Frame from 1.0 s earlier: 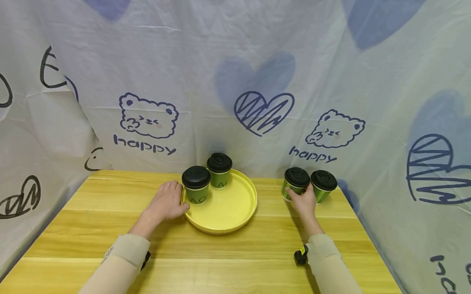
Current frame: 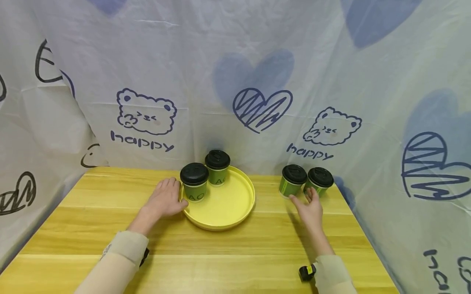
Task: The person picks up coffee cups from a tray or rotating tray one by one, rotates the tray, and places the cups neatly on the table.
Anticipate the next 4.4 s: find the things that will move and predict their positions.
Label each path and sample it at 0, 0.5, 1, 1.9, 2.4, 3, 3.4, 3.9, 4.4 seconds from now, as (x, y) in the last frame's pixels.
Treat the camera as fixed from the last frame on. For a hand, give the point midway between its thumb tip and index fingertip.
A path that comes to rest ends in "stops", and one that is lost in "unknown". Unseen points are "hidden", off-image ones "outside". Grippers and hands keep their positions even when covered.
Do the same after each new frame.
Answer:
green lettered coffee cup with black lid: (194, 181) (194, 181) (194, 181) (194, 181) (195, 181) (196, 178) (197, 176) (198, 175) (200, 173)
green lettered coffee cup with black lid: (217, 167) (217, 167) (217, 167) (217, 167) (219, 167) (221, 167) (224, 167) (226, 168) (228, 169)
right hand: (298, 188) (295, 183) (271, 183) (250, 192) (250, 193) (249, 197) (249, 200) (251, 192) (250, 191)

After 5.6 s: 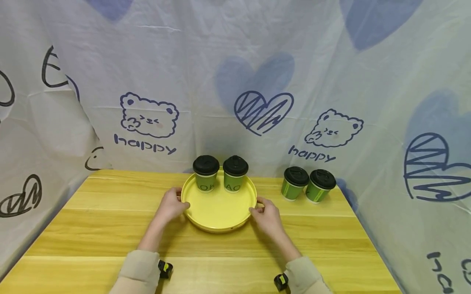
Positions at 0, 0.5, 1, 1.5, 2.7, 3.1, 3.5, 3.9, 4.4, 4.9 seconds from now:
green lettered coffee cup with black lid: (206, 173) (207, 172) (210, 171) (211, 171) (216, 169) (217, 170) (219, 170) (223, 169) stops
green lettered coffee cup with black lid: (235, 173) (236, 174) (238, 175) (239, 177) (242, 180) (242, 181) (243, 183) stops

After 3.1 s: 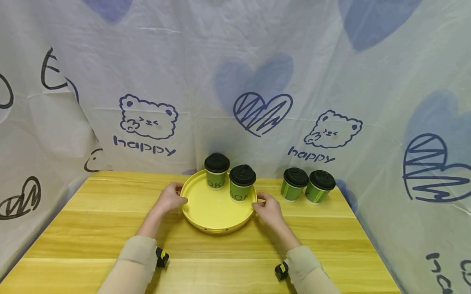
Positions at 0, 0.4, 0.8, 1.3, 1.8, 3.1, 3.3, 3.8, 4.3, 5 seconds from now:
right hand: (252, 196) (252, 199) (250, 202) (250, 203) (253, 194) (247, 184) stops

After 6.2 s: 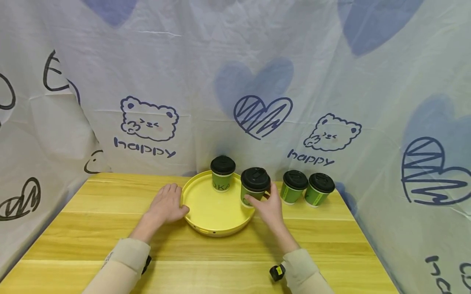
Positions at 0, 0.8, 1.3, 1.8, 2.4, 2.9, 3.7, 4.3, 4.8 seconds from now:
green lettered coffee cup with black lid: (254, 187) (266, 191) (272, 193) (280, 198) (288, 202) (295, 202) (309, 203) (320, 207) (326, 209)
right hand: (252, 185) (264, 188) (270, 191) (278, 195) (286, 198) (293, 198) (306, 200) (317, 203) (324, 206)

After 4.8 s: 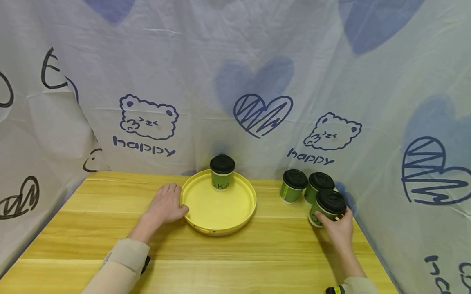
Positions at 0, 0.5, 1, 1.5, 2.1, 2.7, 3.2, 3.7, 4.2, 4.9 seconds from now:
right hand: (324, 205) (328, 207) (330, 209) (330, 209) (332, 201) (328, 193) (311, 183) (288, 184) (268, 187) (254, 195)

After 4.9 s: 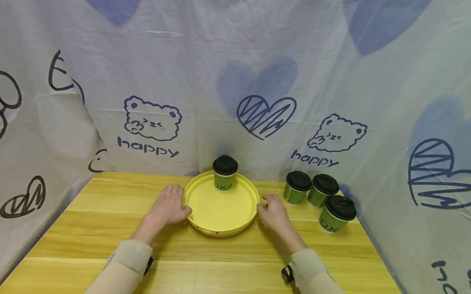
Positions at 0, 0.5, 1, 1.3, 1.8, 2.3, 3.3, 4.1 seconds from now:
green lettered coffee cup with black lid: (224, 173) (224, 173) (226, 173) (228, 174) (229, 175) (231, 175) (235, 177) (239, 179)

